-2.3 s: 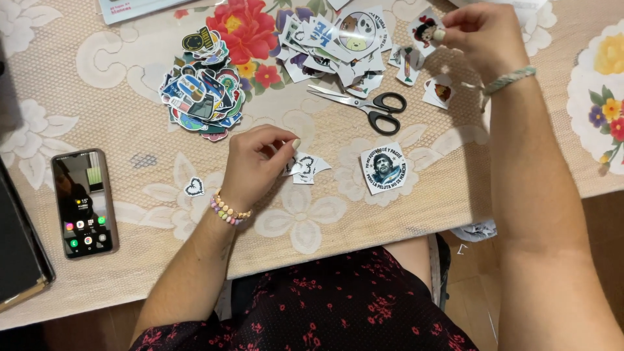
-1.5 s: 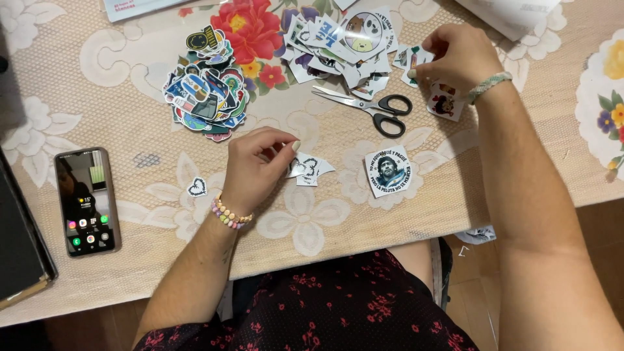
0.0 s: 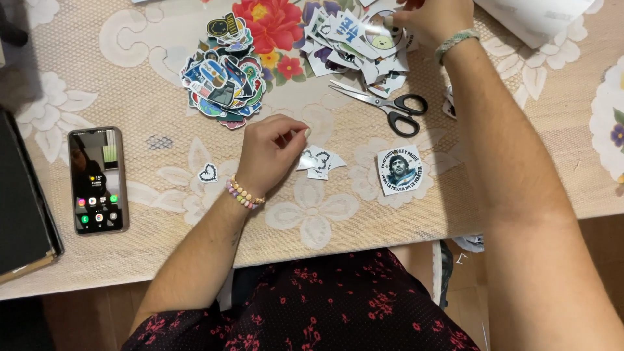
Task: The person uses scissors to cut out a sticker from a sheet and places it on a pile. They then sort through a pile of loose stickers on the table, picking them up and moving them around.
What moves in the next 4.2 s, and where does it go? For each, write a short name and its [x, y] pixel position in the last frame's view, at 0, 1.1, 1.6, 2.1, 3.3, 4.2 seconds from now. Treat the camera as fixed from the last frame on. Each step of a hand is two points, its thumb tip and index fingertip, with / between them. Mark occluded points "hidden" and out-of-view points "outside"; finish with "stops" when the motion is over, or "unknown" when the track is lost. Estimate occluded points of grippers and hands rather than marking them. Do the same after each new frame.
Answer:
round three bears sticker: [382, 31] [409, 166] [409, 166] [409, 166] hidden hidden
round red and black CARP crest sticker: hidden outside outside hidden [407, 161] [407, 161]
polaroid-style green cartoon sticker: hidden hidden hidden hidden [391, 2] [458, 38]
right hand: [388, 17]/[406, 17] [389, 32]/[395, 30] [380, 3]/[388, 4] unknown

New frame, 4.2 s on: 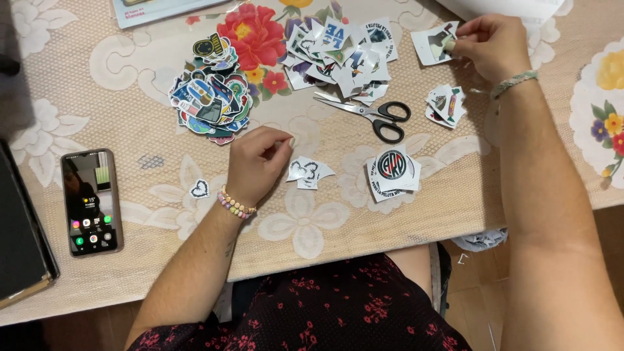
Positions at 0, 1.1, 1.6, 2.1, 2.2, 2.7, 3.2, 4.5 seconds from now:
polaroid-style green cartoon sticker: [436, 44] [395, 167] [395, 167] [395, 167] [395, 167] [395, 167] [395, 167] hidden
blue LOVE lettering sticker: [332, 36] [332, 36] [330, 28] [328, 45] [328, 49] [325, 74] [448, 103] [448, 104]
green Baby Yoda sticker: hidden hidden hidden [339, 6] [332, 20] [289, 76] [280, 110] hidden
left hand: [291, 140]/[292, 142] [293, 146]/[295, 146] [289, 146]/[293, 147] [289, 140]/[291, 133] [292, 133]/[282, 103] [293, 95]/[284, 83] [285, 120]/[284, 111] [319, 154]/[321, 138]
right hand: [450, 47]/[457, 39] [384, 68]/[390, 57] [331, 48]/[342, 34] outside [335, 12]/[341, 10] [321, 77]/[319, 72] [459, 97]/[464, 90] [359, 147]/[361, 131]

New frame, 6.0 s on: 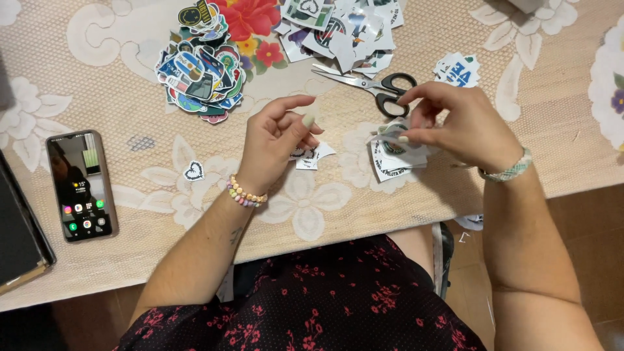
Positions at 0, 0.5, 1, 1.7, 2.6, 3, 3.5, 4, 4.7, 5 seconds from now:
black heart outline sticker: [308, 8] [305, 7] outside [302, 165] stops
green photo sticker: [303, 15] [303, 15] [303, 15] [295, 8] outside outside [449, 7] stops
purple heart sticker: hidden hidden hidden hidden [293, 44] [293, 44] [293, 44] [293, 44] [303, 99] [295, 114]
round red and black CARP crest sticker: [329, 33] [329, 33] [329, 33] [329, 33] [329, 33] [329, 33] [329, 33] [329, 33] [287, 44] [295, 43]
left hand: [310, 119]/[312, 100] [282, 107]/[289, 94] [259, 94]/[264, 83] [256, 95]/[263, 82] [263, 97]/[270, 86] [263, 98]/[269, 86] [263, 98]/[270, 87] [264, 99]/[271, 87] [270, 92]/[293, 93] [295, 116]/[296, 105]
right hand: [403, 140]/[399, 108] [302, 7]/outside outside [303, 23]/[315, 3] outside [373, 28]/outside [335, 43]/[343, 45] [339, 61]/[345, 42] [320, 93]/[316, 98] [322, 63]/[311, 65]

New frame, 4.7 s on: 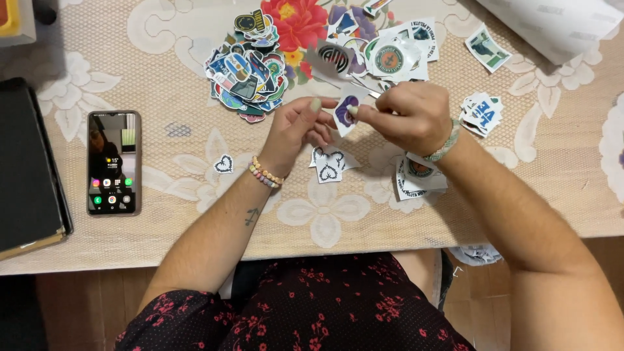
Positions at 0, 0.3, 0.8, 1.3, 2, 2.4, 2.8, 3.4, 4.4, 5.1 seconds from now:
purple heart sticker: [346, 110] [335, 123] [348, 155] [315, 105] [335, 117] [389, 110] [492, 116] stops
round red and black CARP crest sticker: [332, 59] [340, 60] [340, 60] [340, 60] [340, 60] [340, 60] [340, 60] [340, 62] [439, 162] [439, 162]
small dark blue figure sticker: hidden [301, 87] [299, 86] [460, 58] [471, 80] [477, 92] [483, 103] stops
round green and orange anchor sticker: [389, 60] [389, 60] [389, 60] [389, 60] [389, 60] [389, 60] [389, 60] [389, 60] [389, 60] [409, 41]
left hand: [318, 99]/[335, 103] [335, 125]/[337, 115] [345, 155]/[351, 145] [310, 107]/[305, 99] [326, 116]/[328, 111] [326, 111]/[330, 116] [322, 106]/[328, 112] [320, 107]/[327, 111] stops
right hand: [363, 107]/[359, 111] [371, 80]/[361, 80] [312, 91]/[298, 71] [477, 40]/[471, 30] [407, 85]/[420, 85] [386, 100]/[388, 93] [491, 97]/[510, 85] [336, 64]/[348, 41] [397, 65]/[421, 53] [441, 42]/[448, 39]

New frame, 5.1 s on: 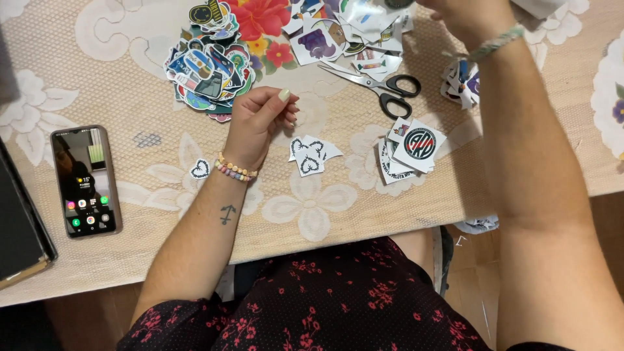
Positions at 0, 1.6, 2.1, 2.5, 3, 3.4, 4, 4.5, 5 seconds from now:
green photo sticker: [468, 12] [468, 12] [468, 12] [447, 9] stops
round green and orange anchor sticker: [375, 12] [408, 144] stops
blue and white striped sticker: hidden [465, 57] [475, 79] stops
bunch of stickers with red ladybug on top: hidden [363, 4] [363, 4] [363, 4] [359, 1] [362, 4] [371, 38] [368, 54] outside
left hand: [285, 93]/[294, 99] [287, 93]/[296, 97] [286, 92]/[297, 96] [288, 94]/[297, 98] [286, 94]/[295, 98] [287, 95]/[297, 98] [288, 95]/[298, 98] [290, 96]/[299, 98] [289, 96]/[295, 81]
right hand: [411, 9]/[417, 4] [472, 28]/[472, 23] [493, 7]/[507, 1] [460, 16]/[468, 5] [366, 25]/[388, 12] [369, 24]/[391, 7] [379, 41]/outside [378, 58]/[394, 23] outside

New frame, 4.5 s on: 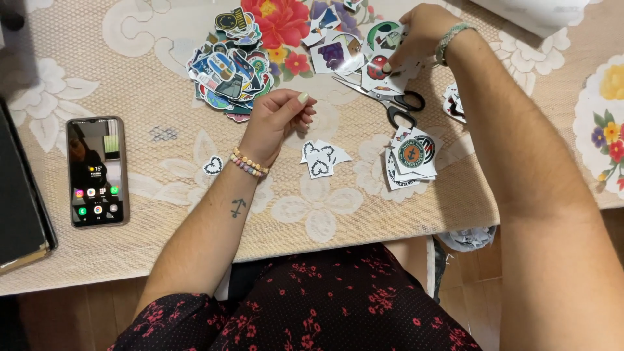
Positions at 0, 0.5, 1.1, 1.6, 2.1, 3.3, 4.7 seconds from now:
bunch of stickers with red ladybug on top: [380, 66] outside [319, 64] [294, 80] [284, 99] [278, 97] [277, 98]
small maroon picture sticker: hidden hidden [381, 111] [381, 111] [411, 84] hidden hidden
black heart outline sticker: hidden [391, 83] [391, 83] [391, 83] [391, 83] [388, 86] [324, 158]
strip of black heart outline stickers: hidden hidden hidden [379, 46] [379, 46] [379, 46] [361, 77]
left hand: [306, 99]/[313, 103] [307, 99]/[312, 86] [323, 74]/[294, 64] [298, 89]/[294, 75] [287, 108]/[281, 85] [281, 105]/[276, 83] [281, 105]/[277, 84]
right hand: [386, 72]/[401, 42] [414, 2]/outside [326, 83]/[326, 40] [388, 59]/[389, 40] [427, 72]/[428, 68] [393, 77]/[403, 74] [368, 67]/[361, 61]

